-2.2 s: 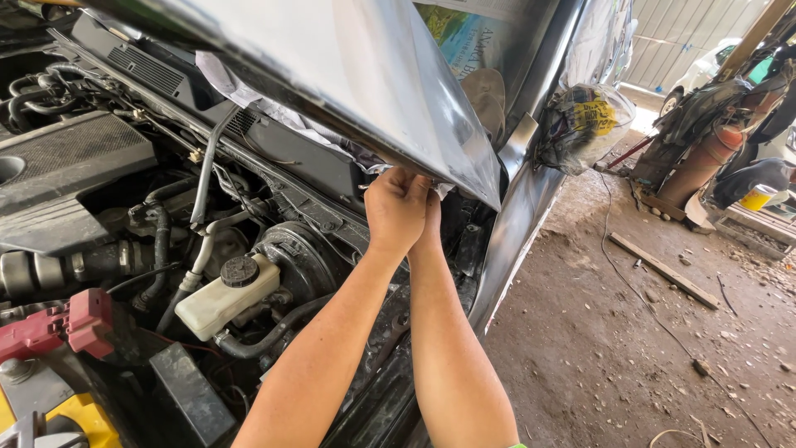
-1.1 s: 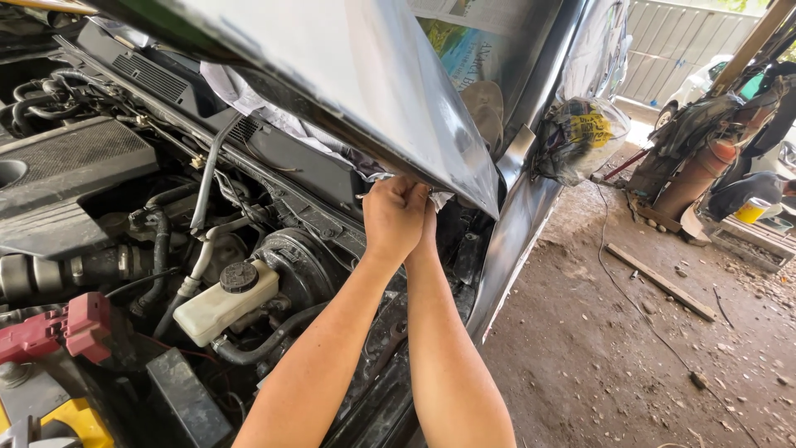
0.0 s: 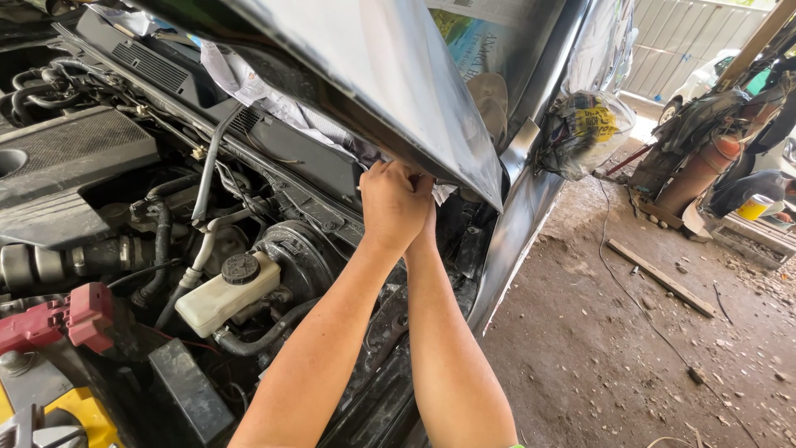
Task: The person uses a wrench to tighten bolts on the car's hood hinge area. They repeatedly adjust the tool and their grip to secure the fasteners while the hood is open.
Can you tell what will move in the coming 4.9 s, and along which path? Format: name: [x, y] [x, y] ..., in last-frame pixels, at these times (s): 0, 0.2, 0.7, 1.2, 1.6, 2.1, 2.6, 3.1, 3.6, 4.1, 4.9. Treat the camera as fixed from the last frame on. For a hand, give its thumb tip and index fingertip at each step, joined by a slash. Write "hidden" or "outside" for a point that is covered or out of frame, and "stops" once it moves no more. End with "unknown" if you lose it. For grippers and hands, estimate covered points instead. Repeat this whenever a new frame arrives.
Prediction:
left hand: [430, 173]/[426, 171] [430, 171]/[425, 169] [424, 164]/[422, 176] [420, 162]/[426, 165] [420, 161]/[421, 172] [422, 164]/[424, 172] [422, 165]/[426, 167] [417, 167]/[424, 167] [413, 175]/[422, 166] [409, 177]/[419, 164] [414, 183]/[425, 164]
right hand: [425, 178]/[407, 170] [430, 184]/[413, 173] [435, 177]/[430, 180] [432, 172]/[427, 176] [433, 169]/[420, 170] [435, 175]/[418, 173] [433, 174]/[427, 181] [426, 172]/[425, 173] [432, 170]/[426, 170] [432, 171]/[422, 171] [434, 171]/[410, 154]

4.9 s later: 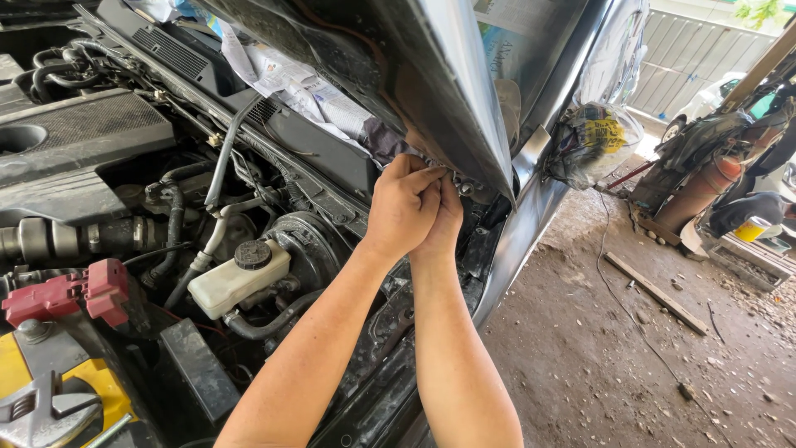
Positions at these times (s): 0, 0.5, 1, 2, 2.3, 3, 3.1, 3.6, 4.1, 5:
silver ring wrench: [438, 195] [437, 194] [442, 198] [447, 204] [436, 208] [568, 410] [572, 418] [577, 423] [575, 422] [561, 408]
small metal bolt: [446, 170] [446, 168] hidden hidden hidden [524, 378] [529, 382] [533, 391] [536, 392] [527, 377]
small metal bolt: [409, 187] [410, 187] hidden hidden hidden hidden hidden hidden hidden [553, 362]
left hand: [432, 186]/[444, 168] [423, 179]/[433, 161] [426, 182]/[441, 158] [402, 191]/[405, 181] [396, 189]/[401, 180] [513, 382]/[544, 361] [517, 389]/[550, 364] [522, 402]/[547, 383] [527, 397]/[545, 389] [522, 382]/[534, 373]
right hand: [450, 175]/[427, 157] [448, 173]/[432, 164] [446, 170]/[439, 182] [453, 170]/[453, 175] [437, 175]/[443, 176] [530, 393]/[531, 356] [532, 399]/[535, 361] [541, 409]/[547, 384] [543, 404]/[550, 382] [534, 393]/[546, 365]

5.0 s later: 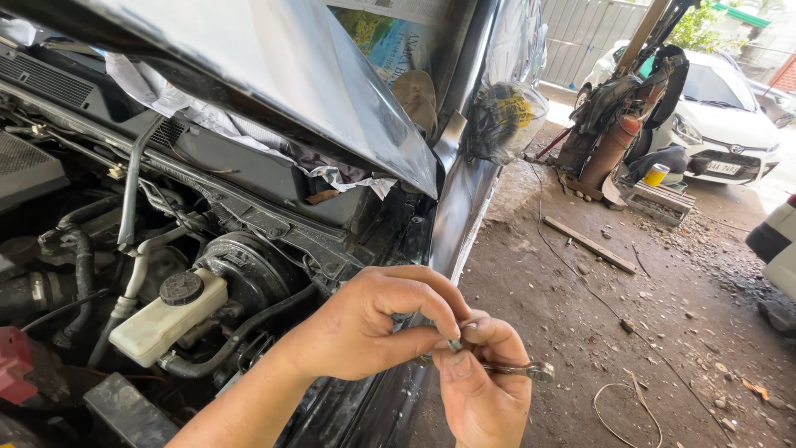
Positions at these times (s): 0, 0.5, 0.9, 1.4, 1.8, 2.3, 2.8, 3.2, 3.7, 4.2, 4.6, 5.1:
silver ring wrench: [490, 366] [488, 362] [368, 272] [367, 211] [363, 209] [360, 210] stops
small metal bolt: [454, 345] [454, 334] [408, 237] [376, 170] [372, 168] stops
small metal bolt: [469, 325] [396, 261] [355, 225] [316, 191] hidden hidden hidden hidden hidden hidden hidden hidden
left hand: [447, 350]/[453, 338] [439, 332]/[444, 326] [360, 234]/[361, 220] [315, 201]/[317, 186] [315, 199]/[317, 187] [316, 199]/[318, 188] [317, 201]/[320, 191] [317, 203]/[321, 193] [318, 204]/[323, 197] stops
right hand: [466, 359]/[473, 331] [452, 348]/[468, 317] [372, 230]/[369, 218] [371, 175]/[377, 178] [377, 171]/[370, 168] [378, 175]/[361, 168] stops

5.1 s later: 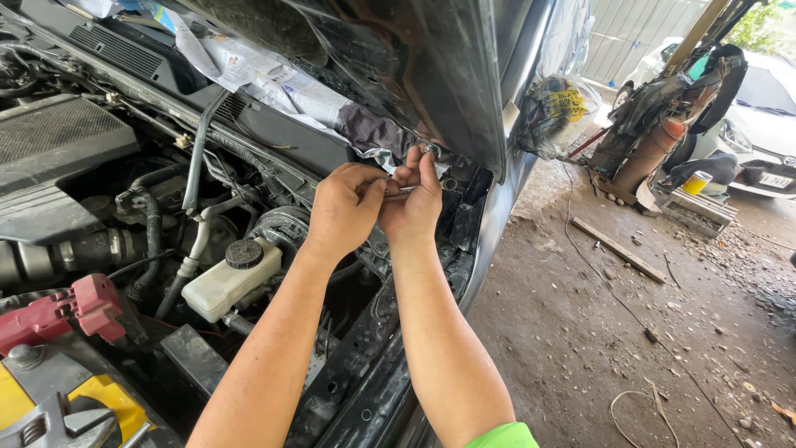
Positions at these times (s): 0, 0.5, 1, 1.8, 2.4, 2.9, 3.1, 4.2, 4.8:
left hand: [381, 185]/[388, 180] [380, 184]/[387, 178] [380, 184]/[385, 179] [378, 180]/[382, 177] [376, 179]/[380, 176] [374, 178]/[377, 174] [375, 180]/[378, 175] [370, 184]/[365, 171] [371, 183]/[374, 176]
right hand: [434, 154]/[419, 148] [434, 155]/[421, 148] [440, 156]/[420, 148] [434, 150]/[421, 147] [432, 149]/[418, 149] [438, 149]/[424, 145] [436, 149]/[425, 147] [412, 159]/[416, 164] [430, 147]/[432, 150]

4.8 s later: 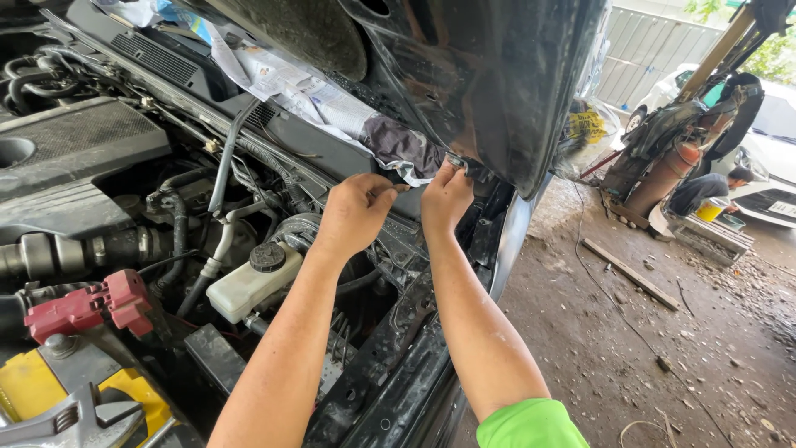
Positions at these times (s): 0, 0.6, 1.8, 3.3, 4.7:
silver ring wrench: hidden hidden hidden [436, 240] [416, 209]
small metal bolt: [454, 161] [457, 159] hidden hidden [407, 178]
small metal bolt: [399, 187] [402, 185] hidden hidden [418, 199]
left hand: [392, 193]/[394, 186] [398, 194]/[401, 184] [417, 174]/[420, 159] [447, 158]/[451, 169] [412, 203]/[423, 212]
right hand: [448, 160]/[449, 163] [452, 169]/[455, 172] [418, 157]/[408, 146] [444, 229]/[432, 233] [423, 219]/[424, 200]

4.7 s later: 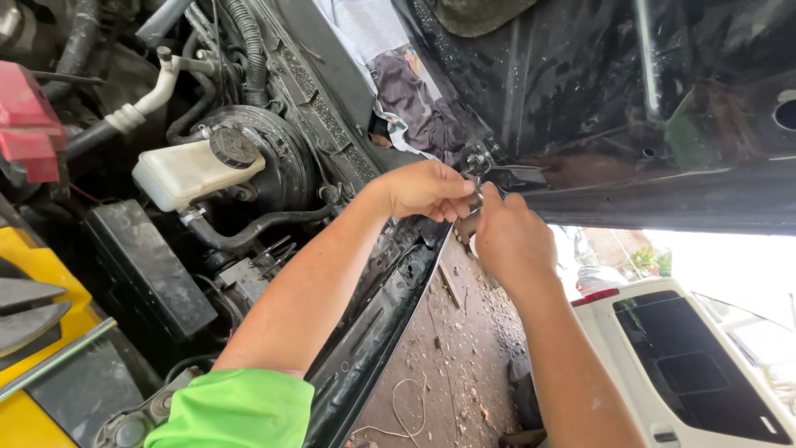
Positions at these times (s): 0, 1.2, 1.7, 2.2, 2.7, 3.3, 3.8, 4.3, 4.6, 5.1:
silver ring wrench: [480, 199] hidden hidden [514, 174] hidden hidden [510, 171] [504, 161] hidden hidden
left hand: [470, 190]/[472, 203] [485, 171]/[492, 156] [491, 177]/[498, 156] [494, 174]/[504, 157] [484, 172]/[497, 160] [489, 174]/[498, 158] [489, 170]/[498, 152] [483, 165]/[490, 150] [493, 172]/[504, 160] [491, 176]/[495, 162]
right hand: [485, 213]/[491, 194] [490, 120]/[484, 108] [484, 141]/[483, 134] [532, 213]/[533, 194] [504, 155]/[500, 149] [480, 138]/[480, 124] [528, 205]/[530, 180] [527, 187]/[515, 166] [493, 143]/[495, 134] [482, 124]/[481, 111]

